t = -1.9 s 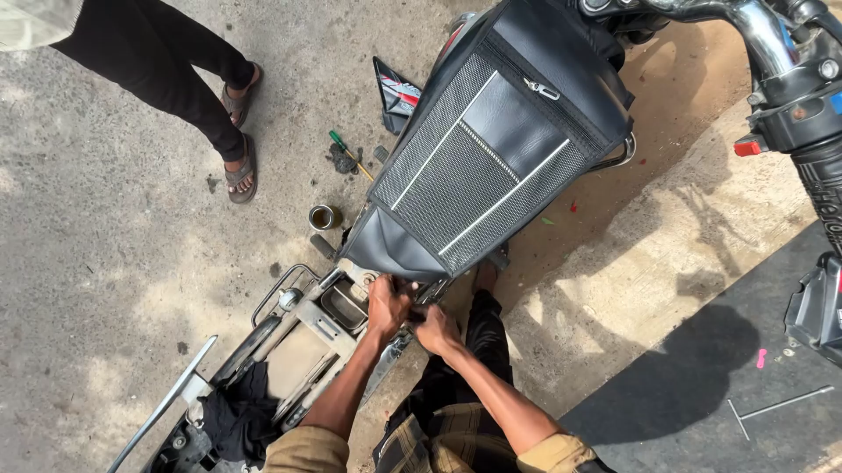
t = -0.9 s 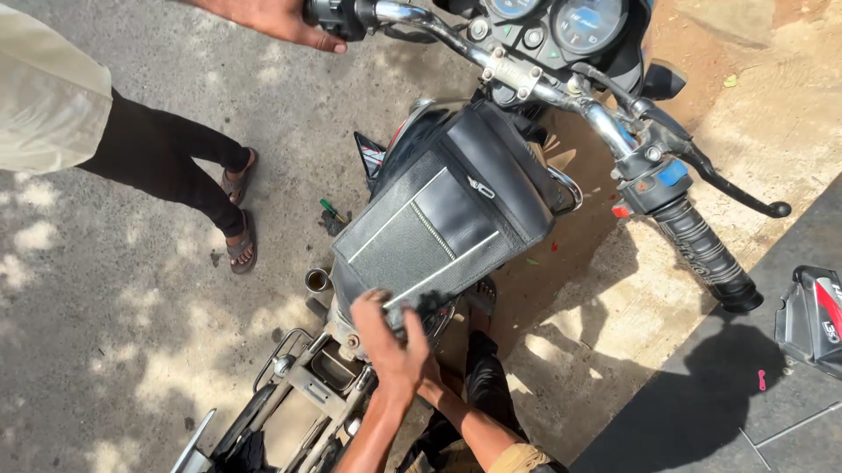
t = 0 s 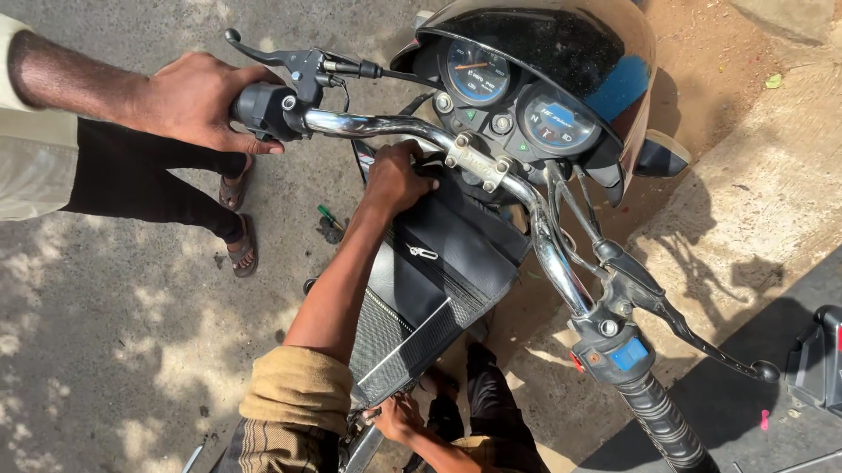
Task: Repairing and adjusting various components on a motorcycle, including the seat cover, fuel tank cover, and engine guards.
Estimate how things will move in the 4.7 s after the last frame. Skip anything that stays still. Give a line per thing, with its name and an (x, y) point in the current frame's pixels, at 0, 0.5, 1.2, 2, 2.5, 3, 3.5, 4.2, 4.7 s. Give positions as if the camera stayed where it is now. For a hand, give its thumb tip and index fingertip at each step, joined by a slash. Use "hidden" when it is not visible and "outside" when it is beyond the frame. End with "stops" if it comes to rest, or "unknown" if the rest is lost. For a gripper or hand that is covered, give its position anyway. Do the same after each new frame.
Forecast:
black fuel tank cover with mesh flap: (428, 279) (405, 279) (405, 279) (405, 279) (405, 279) (405, 279) (405, 279) (421, 259) (416, 264)
left hand: (432, 181)/(417, 146) (385, 171)/(359, 149) (356, 395)/(359, 372) (341, 388)/(348, 375) (366, 372)/(359, 364) (372, 370)/(359, 370) (360, 379)/(353, 377) (454, 182)/(449, 168) (454, 169)/(445, 163)
right hand: (368, 433)/(367, 424) (374, 418)/(377, 413) (381, 395)/(384, 383) (371, 403)/(373, 403) (371, 406)/(376, 406) (383, 382)/(383, 374) (378, 386)/(381, 371) (372, 398)/(375, 382) (369, 407)/(373, 397)

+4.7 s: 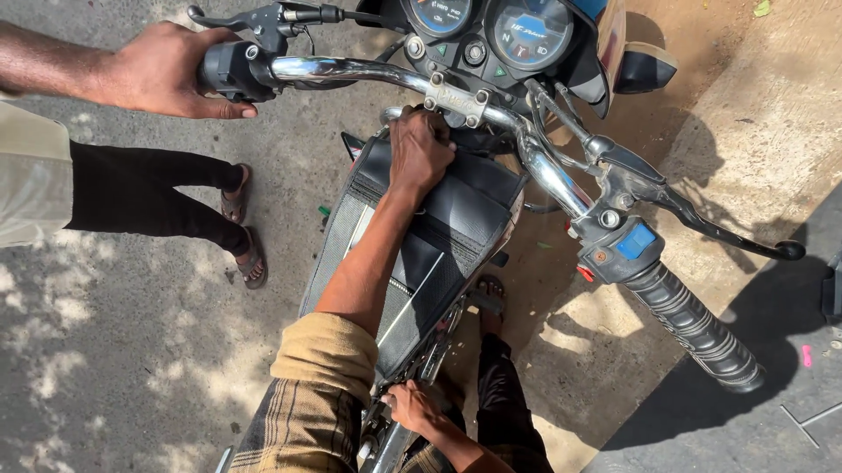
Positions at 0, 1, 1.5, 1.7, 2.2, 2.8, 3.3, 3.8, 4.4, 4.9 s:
black fuel tank cover with mesh flap: (424, 250) (416, 234) stops
left hand: (451, 145)/(442, 139) (395, 377)/(389, 383) (378, 363)/(396, 347) (377, 368)/(367, 370) (383, 383)/(373, 377) (358, 407)/(373, 375) (351, 383)/(346, 373) (358, 388)/(357, 369) (354, 387)/(352, 378) (367, 378)/(372, 380)
right hand: (391, 409)/(394, 399) (403, 393)/(409, 389) (415, 358)/(422, 365) (427, 359)/(431, 366) (406, 366)/(410, 374) (388, 412)/(400, 414) (368, 373)/(374, 367) (382, 371)/(382, 353) (379, 373)/(380, 363) (377, 386)/(375, 378)

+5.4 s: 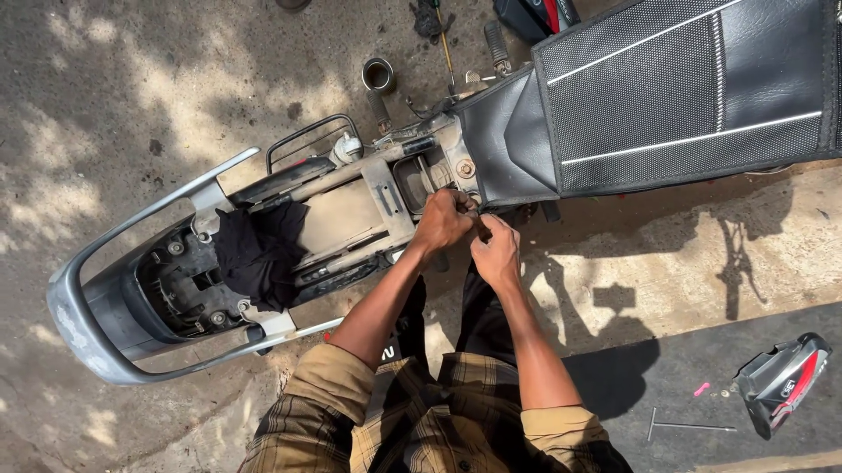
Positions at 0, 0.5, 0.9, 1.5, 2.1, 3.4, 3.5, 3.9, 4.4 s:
left hand: (472, 215)/(470, 211) (485, 192)/(478, 199) (473, 203)/(465, 189) (486, 215)/(473, 208) (409, 190)/(404, 181) (394, 199)/(401, 203) (385, 198)/(371, 195) (393, 207)/(390, 204) (377, 215)/(385, 229)
right hand: (473, 232)/(479, 229) (475, 245)/(473, 227) (469, 217)/(471, 208) (477, 257)/(490, 246) (410, 143)/(409, 135) (402, 166)/(403, 177) (388, 170)/(400, 178) (367, 162)/(393, 165) (595, 21)/outside

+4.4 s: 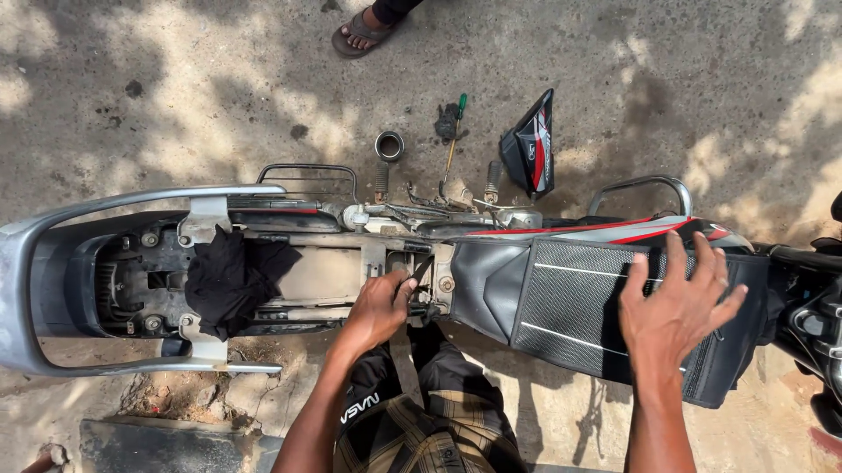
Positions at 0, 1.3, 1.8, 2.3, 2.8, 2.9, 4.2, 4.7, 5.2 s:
left hand: (412, 284)/(409, 296) (391, 312)/(386, 296) (359, 295)/(362, 291) (392, 275)/(397, 261) (443, 321)/(442, 309) (448, 343)/(449, 304) (436, 234)/(435, 241) (431, 232)/(441, 225) (441, 230)/(436, 225)
right hand: (637, 259)/(673, 235) (683, 261)/(730, 249) (682, 273)/(722, 256) (703, 271)/(736, 261) (519, 296)/(488, 315) (445, 286)/(424, 295) (448, 214)/(448, 211) (448, 219)/(458, 226) (446, 219)/(447, 207)

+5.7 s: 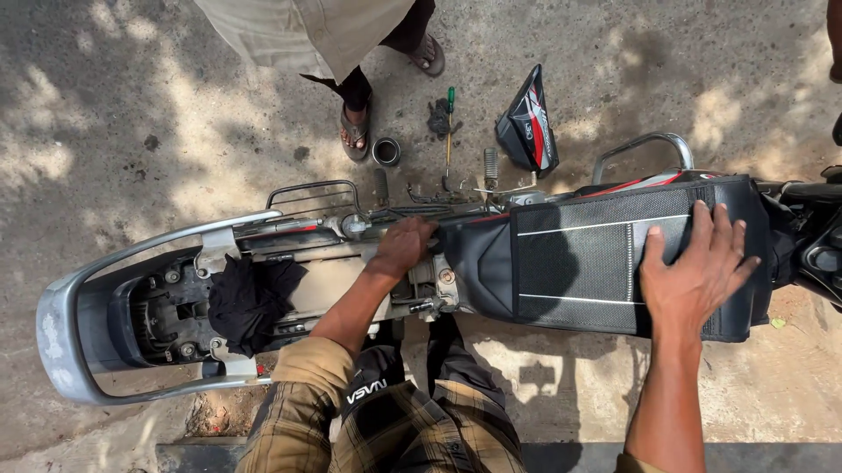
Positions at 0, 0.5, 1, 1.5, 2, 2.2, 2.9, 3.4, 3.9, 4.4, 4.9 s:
black fuel tank cover with mesh flap: (605, 260) (605, 260) (605, 260) (605, 260) (605, 260) (605, 260) (605, 260) (605, 260) (605, 260) (573, 258) (572, 261)
left hand: (420, 233)/(431, 219) (442, 224)/(440, 223) (436, 200)/(440, 202) (429, 200)/(431, 191) (418, 229)/(423, 228) (418, 225)/(421, 226) (415, 238)/(421, 231) (407, 229)/(411, 229) (395, 223)/(393, 220) (389, 235)/(395, 230) (382, 238)/(380, 224)
right hand: (652, 230)/(700, 204) (667, 244)/(722, 223) (676, 244)/(728, 224) (678, 236)/(726, 221) (677, 230)/(727, 210) (677, 230)/(724, 210) (676, 238)/(728, 218) (677, 242)/(730, 227) (667, 232)/(747, 236) (722, 251)/(742, 252) (743, 256)/(742, 264)

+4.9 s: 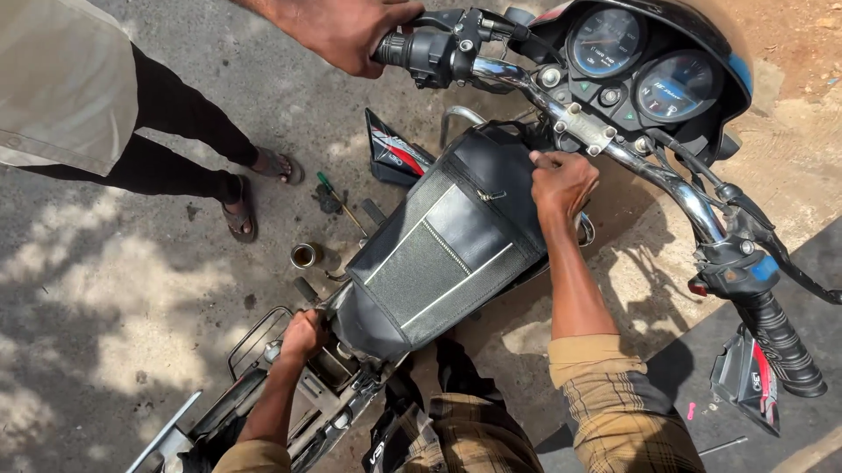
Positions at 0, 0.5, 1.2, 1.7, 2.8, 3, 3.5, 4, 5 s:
black fuel tank cover with mesh flap: (447, 243) (453, 237) (468, 229) (470, 234) (455, 233) (456, 231) (442, 240) (484, 186) (513, 170)
left hand: (325, 326)/(318, 316) (375, 279)/(358, 274) (375, 249)/(377, 259) (387, 289)/(377, 260) (392, 298)/(379, 275) (395, 289)/(380, 262) (396, 290)/(384, 260) (372, 294)/(368, 252) (525, 222)/(514, 181)
right hand: (534, 154)/(541, 159) (533, 153)/(542, 159) (402, 313)/(405, 276) (407, 291)/(429, 295) (376, 308)/(405, 310) (394, 292)/(415, 303) (407, 299)/(442, 312) (744, 48)/(802, 47) (647, 88)/(665, 55)

